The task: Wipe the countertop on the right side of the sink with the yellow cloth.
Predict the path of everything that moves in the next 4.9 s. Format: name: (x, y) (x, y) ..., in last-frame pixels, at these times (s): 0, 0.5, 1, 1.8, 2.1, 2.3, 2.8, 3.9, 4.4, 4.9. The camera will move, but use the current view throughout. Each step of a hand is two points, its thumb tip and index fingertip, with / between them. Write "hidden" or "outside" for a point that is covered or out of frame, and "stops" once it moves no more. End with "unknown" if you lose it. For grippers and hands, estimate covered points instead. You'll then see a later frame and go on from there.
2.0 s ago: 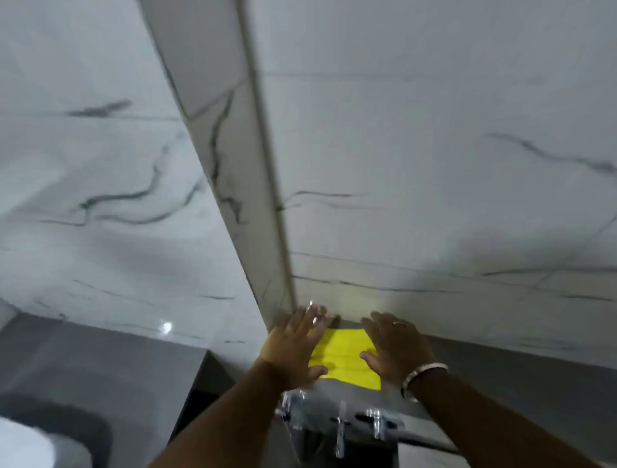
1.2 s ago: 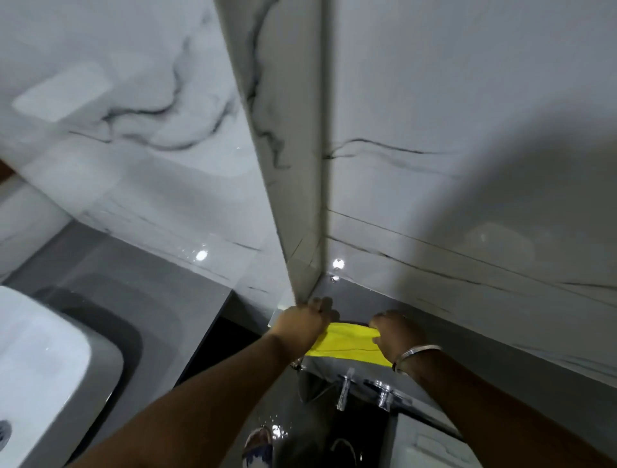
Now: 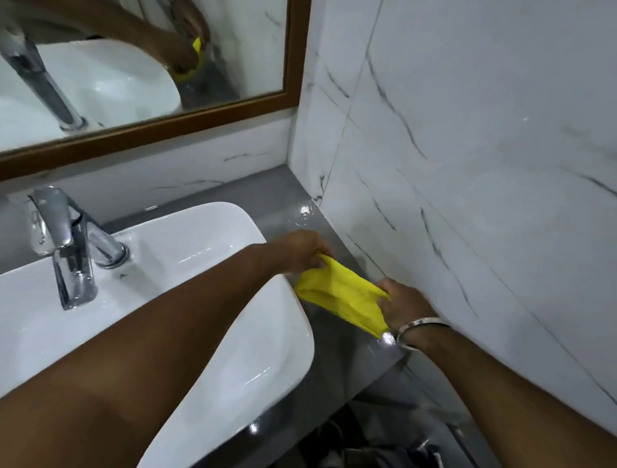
yellow cloth: (343, 294) (336, 276) (324, 244) (298, 241) (329, 278) (318, 263) (339, 337) (337, 364) (335, 380) (325, 394)
left hand: (321, 266)/(329, 257) (301, 256)/(285, 217) (296, 264)/(273, 218) (293, 265)/(273, 219) (294, 264)/(273, 220) (294, 264)/(273, 221) (292, 268)/(280, 228) (254, 400)/(210, 356) stops
right hand: (383, 297)/(377, 290) (348, 301)/(342, 272) (312, 244)/(313, 230) (278, 235)/(273, 214) (311, 273)/(305, 253) (302, 275)/(298, 250) (309, 346)/(304, 311) (332, 363)/(321, 333) (322, 387)/(310, 360) (332, 408)/(313, 375)

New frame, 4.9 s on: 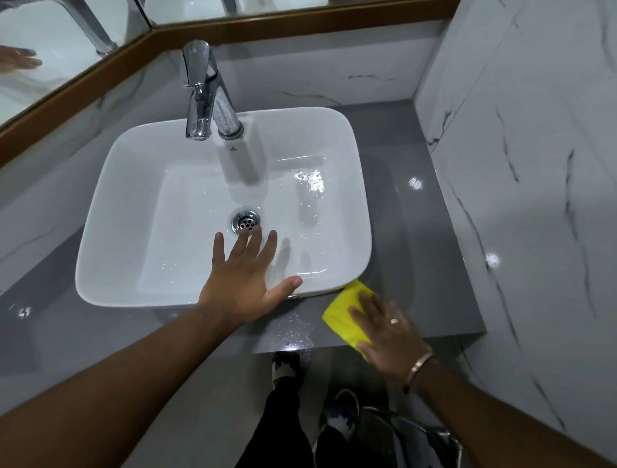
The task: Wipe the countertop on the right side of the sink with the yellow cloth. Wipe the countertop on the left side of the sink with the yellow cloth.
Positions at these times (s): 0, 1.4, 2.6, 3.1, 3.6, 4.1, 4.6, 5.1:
yellow cloth: (362, 321) (302, 329) (189, 351) (189, 351) (146, 345) (64, 351) (82, 311) (82, 309)
left hand: (297, 276)/(273, 232) (143, 281)/(140, 231) (145, 279)/(142, 233) (150, 322)/(135, 270) (155, 354)/(157, 341) (83, 345)/(86, 331) (106, 305)/(92, 291) (109, 295)/(90, 287)
right hand: (363, 339)/(357, 304) (287, 323)/(301, 296) (206, 328)/(218, 302) (238, 275)/(265, 239) (219, 276)/(239, 242) (118, 282)/(141, 248) (121, 284)/(144, 256) (118, 284)/(142, 259)

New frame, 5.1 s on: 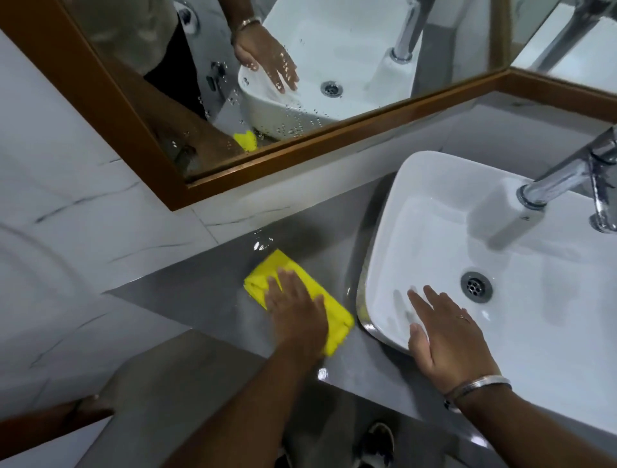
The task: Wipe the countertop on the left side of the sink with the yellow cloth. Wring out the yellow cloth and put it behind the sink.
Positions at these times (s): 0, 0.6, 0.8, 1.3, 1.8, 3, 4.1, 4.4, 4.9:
yellow cloth: (299, 302) (265, 314) (229, 300) (304, 332) (337, 351) (231, 327) (303, 345) (494, 349) (575, 315)
left hand: (328, 300)/(300, 278) (284, 308)/(256, 285) (243, 295)/(217, 275) (306, 325)/(276, 302) (315, 333)/(295, 324) (259, 312)/(228, 300) (280, 305)/(294, 287) (389, 305)/(441, 244) (524, 302)/(515, 298)
right hand: (416, 325)/(414, 296) (416, 327)/(412, 298) (416, 326)/(412, 297) (418, 326)/(415, 295) (420, 328)/(416, 296) (421, 328)/(414, 298) (310, 370)/(314, 361) (463, 363)/(456, 348) (579, 343)/(601, 351)

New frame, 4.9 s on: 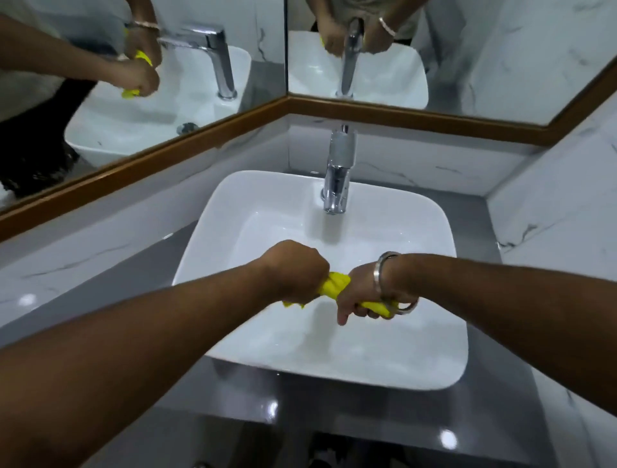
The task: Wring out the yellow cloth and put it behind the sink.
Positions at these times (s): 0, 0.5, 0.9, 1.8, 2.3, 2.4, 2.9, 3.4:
yellow cloth: (336, 288) (333, 298) (328, 297) (314, 291) (320, 301) (327, 308) outside outside
left hand: (311, 286)/(307, 284) (353, 312)/(337, 317) (345, 312)/(333, 320) (309, 287)/(295, 277) (285, 276)/(300, 269) (297, 285)/(307, 277) outside outside
right hand: (345, 311)/(354, 314) (342, 284)/(335, 278) (339, 292)/(335, 274) (347, 280)/(346, 268) (350, 304)/(354, 298) (362, 321)/(368, 313) outside outside

